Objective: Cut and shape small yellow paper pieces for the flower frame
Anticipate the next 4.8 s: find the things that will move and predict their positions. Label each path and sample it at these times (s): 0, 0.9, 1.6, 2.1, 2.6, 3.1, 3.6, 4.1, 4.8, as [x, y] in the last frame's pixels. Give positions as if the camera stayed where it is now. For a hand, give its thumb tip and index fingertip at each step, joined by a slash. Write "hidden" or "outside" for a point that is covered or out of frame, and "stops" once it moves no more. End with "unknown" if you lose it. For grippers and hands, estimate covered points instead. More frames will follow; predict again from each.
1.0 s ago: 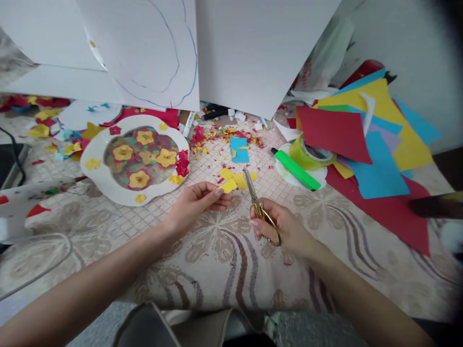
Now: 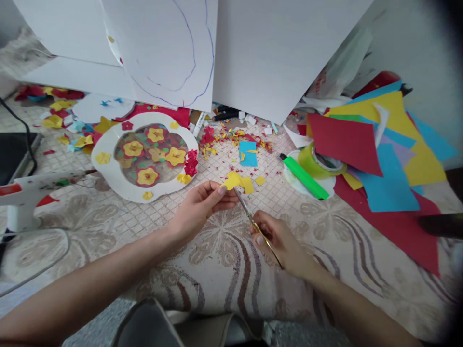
gold-handled scissors: [258, 227] [254, 226] [254, 227] [254, 226] [253, 224] [273, 190] [278, 194] stops
small yellow paper piece: [231, 183] [236, 195] [236, 195] [235, 196] [231, 197] [240, 205] [242, 210] [241, 214] [241, 215]
left hand: [228, 188]/[226, 195] [236, 199]/[233, 205] [235, 199]/[232, 205] [235, 199]/[231, 205] [234, 198]/[232, 203] [240, 207]/[241, 212] [242, 212]/[240, 216] stops
right hand: [249, 235]/[256, 237] [246, 234]/[255, 237] [245, 235]/[255, 238] [244, 236]/[256, 238] [246, 232]/[258, 235] [275, 201]/[270, 196] [248, 213]/[245, 219] stops

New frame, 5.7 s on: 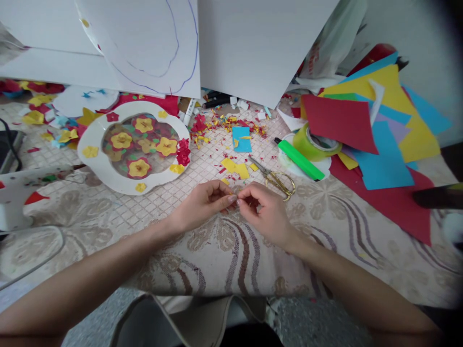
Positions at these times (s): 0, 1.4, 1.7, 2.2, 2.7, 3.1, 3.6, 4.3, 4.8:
left hand: [237, 199]/[234, 199] [234, 198]/[232, 195] [234, 197]/[231, 196] [235, 196]/[230, 196] [236, 197]/[232, 198] [234, 195]/[231, 195] [234, 196]/[230, 192] stops
right hand: [242, 201]/[241, 204] [242, 197]/[240, 196] [240, 196]/[240, 195] [240, 194]/[241, 192] [240, 192]/[240, 198] [239, 196]/[241, 196] [239, 196]/[241, 198] [238, 197]/[240, 198] [240, 190]/[238, 197]

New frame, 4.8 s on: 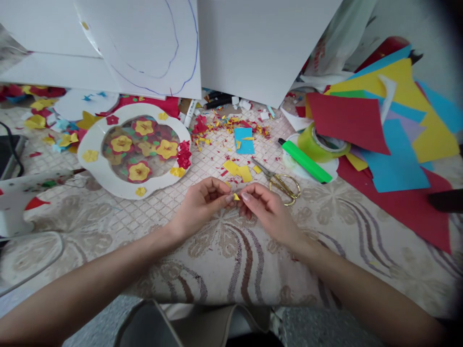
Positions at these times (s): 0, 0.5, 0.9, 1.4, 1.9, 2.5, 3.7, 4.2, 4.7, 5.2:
left hand: [234, 197]/[230, 194] [237, 201]/[231, 196] [236, 199]/[230, 195] [239, 203]/[235, 199] [237, 201]/[235, 202] [238, 202]/[236, 203] [235, 199]/[233, 206] [236, 196]/[234, 206] [237, 204]/[237, 210] [238, 201]/[240, 210]
right hand: [243, 195]/[240, 202] [240, 200]/[244, 206] [241, 197]/[242, 207] [241, 199]/[243, 205] [241, 198]/[242, 206] [238, 200]/[241, 205] [240, 201]/[239, 205] [247, 196]/[241, 193] [244, 194]/[243, 202] [243, 199]/[245, 202]

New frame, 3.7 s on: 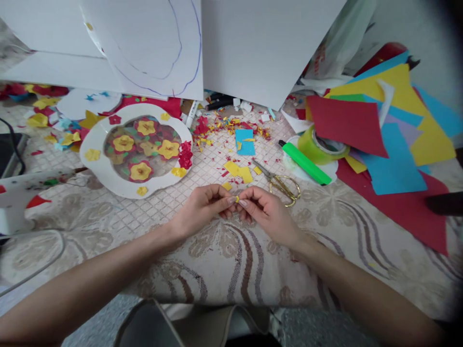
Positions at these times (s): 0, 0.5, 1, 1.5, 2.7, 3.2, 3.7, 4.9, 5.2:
left hand: [236, 200]/[234, 207] [237, 197]/[235, 206] [238, 204]/[238, 210] [239, 202]/[241, 211] [240, 206]/[236, 207] [241, 209]/[242, 214] [239, 206]/[240, 210] [236, 199]/[238, 206] [236, 199]/[239, 204]
right hand: [241, 202]/[239, 206] [247, 197]/[242, 193] [245, 195]/[244, 203] [244, 199]/[246, 203] [243, 205]/[243, 208] [247, 206]/[244, 208] [246, 208]/[237, 208] [247, 206]/[235, 202] [248, 205]/[235, 200]

